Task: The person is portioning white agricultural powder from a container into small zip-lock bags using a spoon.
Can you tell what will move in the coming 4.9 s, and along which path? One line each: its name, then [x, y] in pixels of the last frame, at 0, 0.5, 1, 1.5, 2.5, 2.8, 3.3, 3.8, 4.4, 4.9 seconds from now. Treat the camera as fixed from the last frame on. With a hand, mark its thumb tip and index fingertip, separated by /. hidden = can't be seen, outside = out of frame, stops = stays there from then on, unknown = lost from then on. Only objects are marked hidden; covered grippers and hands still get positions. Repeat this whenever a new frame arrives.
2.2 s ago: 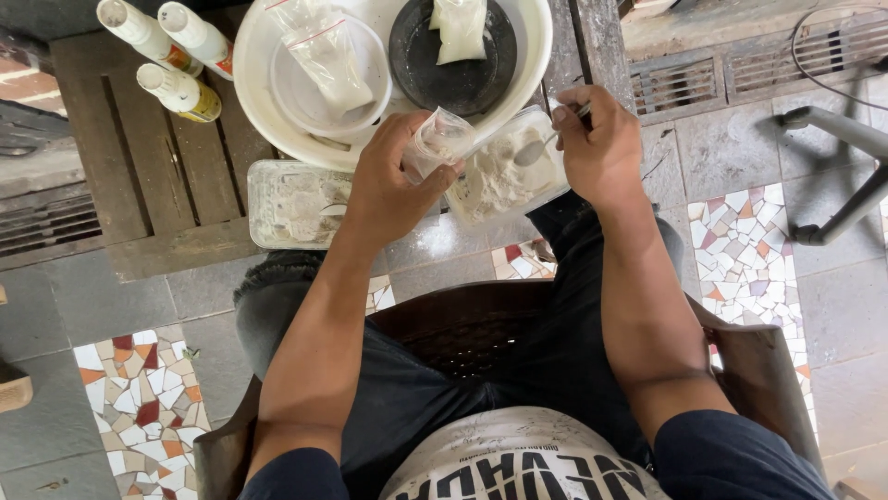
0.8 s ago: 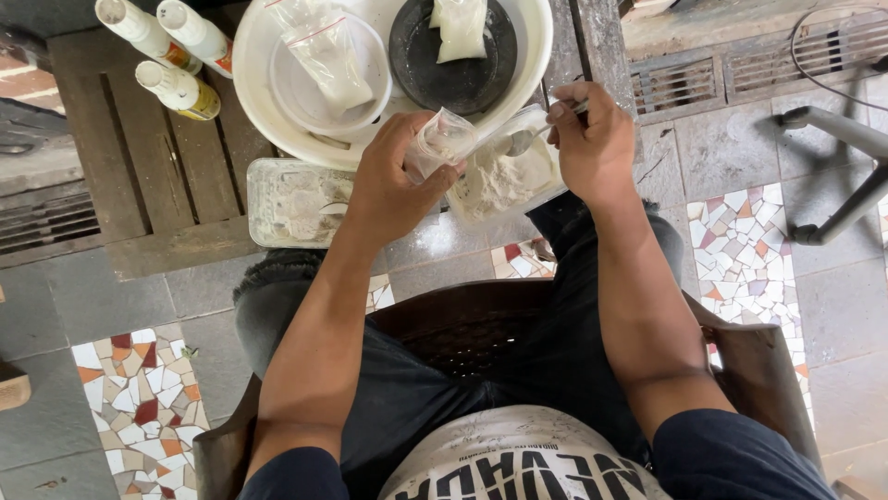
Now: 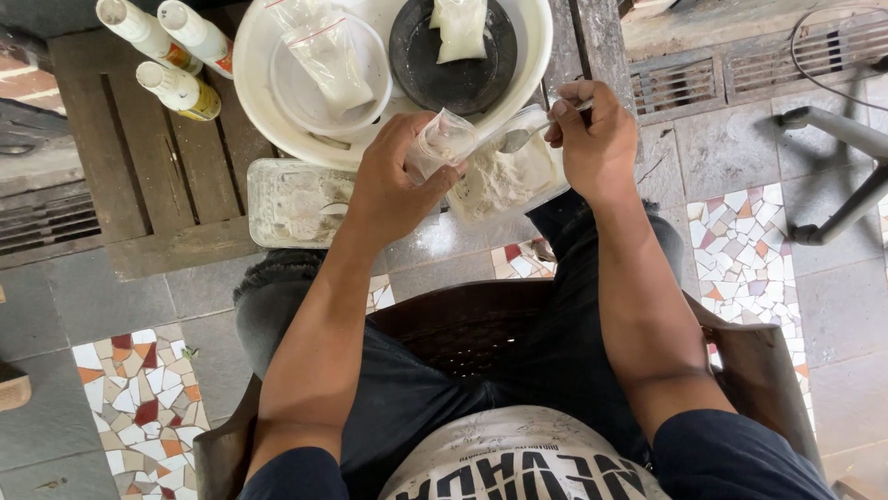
small clear zip-lock bag: [438, 146] [440, 145] [440, 146] [441, 145] [467, 161] [463, 168] [439, 140] [431, 134] [437, 137] [437, 139]
metal spoon: [545, 125] [548, 129] [546, 125] [550, 124] [584, 132] [552, 150] [598, 131] [527, 131] [510, 141] [535, 128]
left hand: [460, 164]/[441, 115] [459, 165]/[441, 115] [461, 165]/[446, 120] [459, 165]/[443, 117] [487, 183]/[470, 136] [484, 189]/[472, 143] [458, 163]/[440, 118] [452, 152]/[429, 104] [456, 153]/[433, 107] [457, 159]/[439, 113]
right hand: [564, 103]/[561, 96] [572, 102]/[566, 97] [571, 101]/[565, 95] [578, 102]/[571, 92] [644, 95]/[639, 89] [580, 137]/[579, 132] [670, 109]/[660, 100] [542, 107]/[537, 112] [520, 119]/[520, 123] [553, 105]/[547, 112]

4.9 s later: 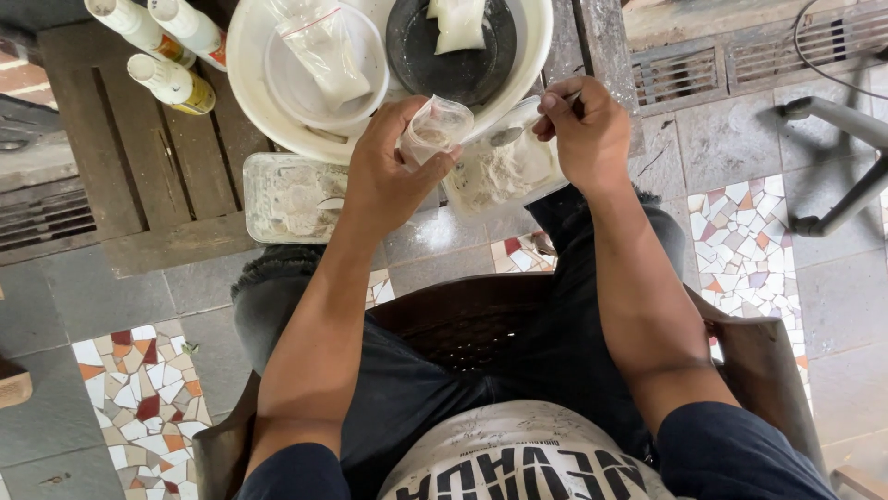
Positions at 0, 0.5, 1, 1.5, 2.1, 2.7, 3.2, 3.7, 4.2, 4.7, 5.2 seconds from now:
small clear zip-lock bag: [434, 132] [434, 132] [434, 133] [434, 133] [435, 132] [436, 133] [437, 135] [457, 149] [462, 154] [425, 124] [432, 127]
metal spoon: [534, 121] [547, 115] [549, 110] [547, 116] [547, 111] [564, 108] [595, 105] [584, 117] [516, 161] [547, 123] [537, 115]
left hand: [454, 152]/[435, 106] [455, 153]/[435, 105] [454, 152]/[436, 105] [455, 153]/[436, 102] [456, 152]/[437, 106] [454, 151]/[439, 103] [458, 153]/[440, 103] [482, 170]/[465, 119] [482, 179]/[465, 128] [448, 143]/[420, 91] [455, 147]/[433, 99]
right hand: [552, 96]/[546, 104] [565, 92]/[557, 98] [569, 87]/[562, 95] [568, 89]/[560, 94] [574, 88]/[562, 89] [598, 82]/[582, 76] [648, 65]/[638, 60] [653, 91]/[648, 87] [551, 182]/[534, 184] [581, 86]/[572, 85] [564, 78]/[553, 84]

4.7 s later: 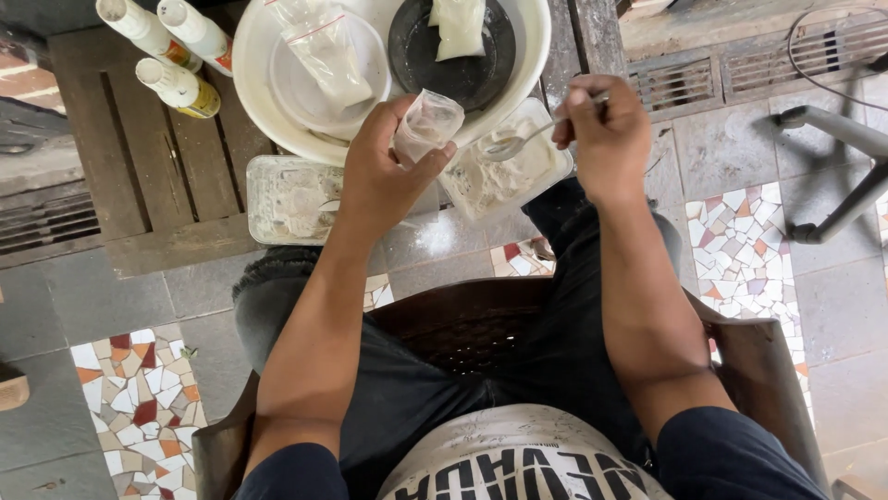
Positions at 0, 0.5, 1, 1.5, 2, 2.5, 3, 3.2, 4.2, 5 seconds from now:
small clear zip-lock bag: [426, 128] [433, 131] [435, 132] [437, 133] [438, 136] [437, 134] [436, 134] [437, 134] [458, 154] [464, 157]
metal spoon: [545, 128] [536, 121] [539, 116] [539, 120] [537, 117] [543, 116] [545, 114] [550, 114] [594, 123] [527, 150]
left hand: [448, 146]/[421, 97] [455, 150]/[434, 104] [456, 153]/[436, 105] [459, 152]/[437, 107] [459, 154]/[438, 105] [458, 155]/[440, 105] [456, 154]/[438, 105] [457, 153]/[437, 104] [480, 174]/[463, 126] [479, 182]/[466, 133]
right hand: [578, 92]/[569, 91] [562, 85]/[551, 91] [569, 84]/[558, 87] [567, 84]/[556, 91] [566, 89]/[556, 87] [571, 83]/[560, 88] [575, 85]/[564, 83] [583, 85]/[571, 82] [671, 85]/[663, 79] [605, 166]/[578, 166]

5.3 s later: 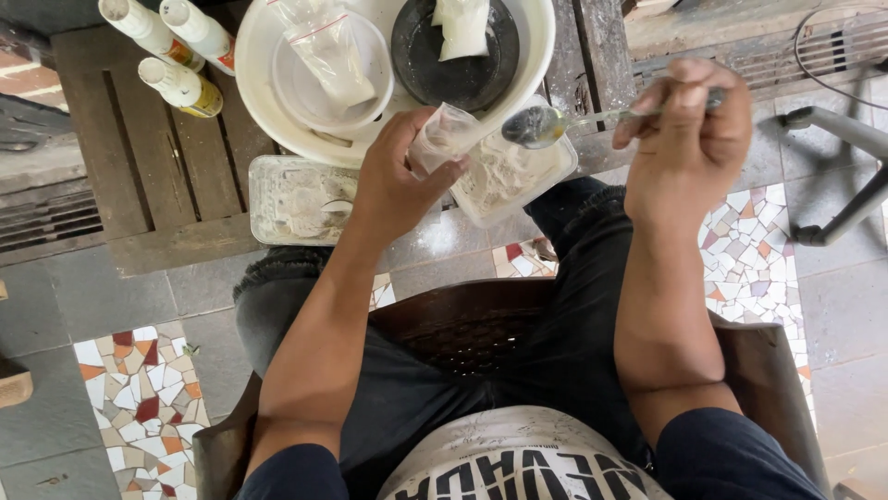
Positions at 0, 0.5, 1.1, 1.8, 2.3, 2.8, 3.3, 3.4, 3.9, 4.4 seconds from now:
small clear zip-lock bag: [443, 140] [435, 135] [439, 135] [441, 135] [442, 136] [442, 135] [442, 137] [443, 137] [457, 148] [477, 165]
metal spoon: [608, 115] [532, 125] [530, 132] [543, 118] [555, 118] [558, 112] [575, 115] [580, 116] [613, 115] [587, 137]
left hand: [464, 159]/[443, 111] [457, 155]/[436, 105] [460, 155]/[437, 104] [461, 156]/[442, 107] [462, 157]/[442, 105] [462, 157]/[441, 103] [463, 159]/[440, 104] [466, 159]/[442, 105] [476, 168]/[458, 117] [498, 190]/[483, 141]
right hand: [690, 83]/[682, 76] [555, 102]/[547, 102] [553, 98]/[545, 102] [574, 90]/[564, 89] [586, 88]/[574, 92] [590, 85]/[580, 87] [608, 84]/[600, 79] [614, 84]/[606, 81] [677, 76]/[671, 71] [644, 107]/[642, 98]

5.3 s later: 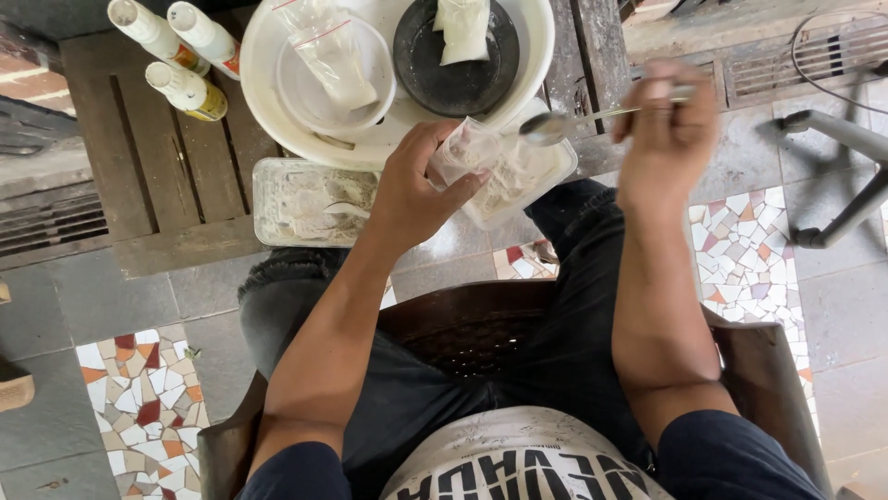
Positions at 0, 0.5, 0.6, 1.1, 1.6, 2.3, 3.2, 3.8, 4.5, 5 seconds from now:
metal spoon: [605, 114] [534, 124] stops
right hand: [658, 75]/[648, 71] [555, 100]/[549, 97] [555, 102]/[548, 96] [550, 104]/[544, 96] [547, 103]/[542, 95] [546, 101]/[541, 95] [544, 98]/[541, 94] [543, 98]/[540, 95] [537, 104]/[536, 100] [539, 99]/[534, 107]

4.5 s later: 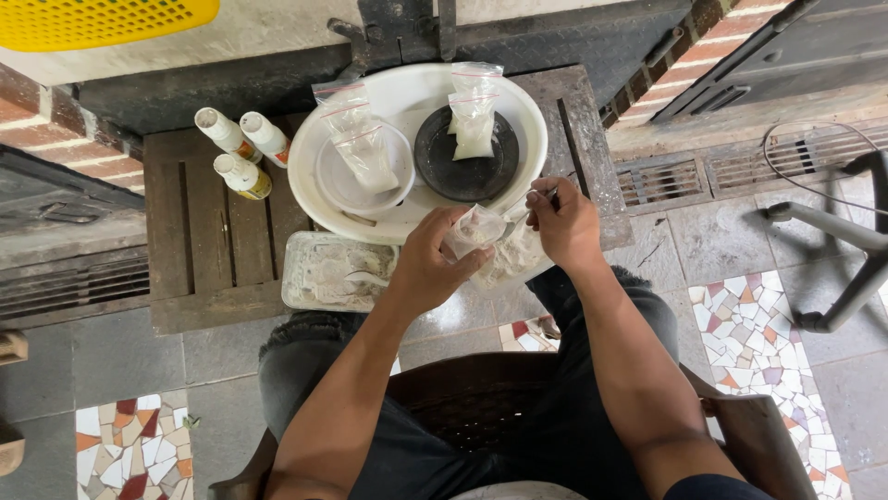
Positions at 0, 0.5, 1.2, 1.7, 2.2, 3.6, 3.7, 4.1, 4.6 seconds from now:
small clear zip-lock bag: [473, 232] [474, 232] [468, 228] [447, 217] [450, 215] [467, 229] [472, 233] [479, 238] [456, 220]
metal spoon: [529, 210] [531, 212] [534, 209] [529, 214] [538, 211] [602, 201] [596, 206] [529, 240] [561, 215]
left hand: [489, 256]/[473, 219] [488, 255]/[473, 218] [482, 251]/[466, 215] [461, 226]/[449, 197] [474, 233]/[451, 193] [489, 250]/[462, 202] [492, 254]/[468, 205] [498, 258]/[479, 213] [477, 239]/[451, 199]
right hand: [534, 195]/[533, 192] [536, 192]/[532, 198] [550, 190]/[543, 190] [546, 194]/[540, 197] [562, 187]/[555, 188] [653, 181]/[645, 174] [649, 183]/[640, 175] [528, 238]/[529, 228] [596, 189]/[584, 185]

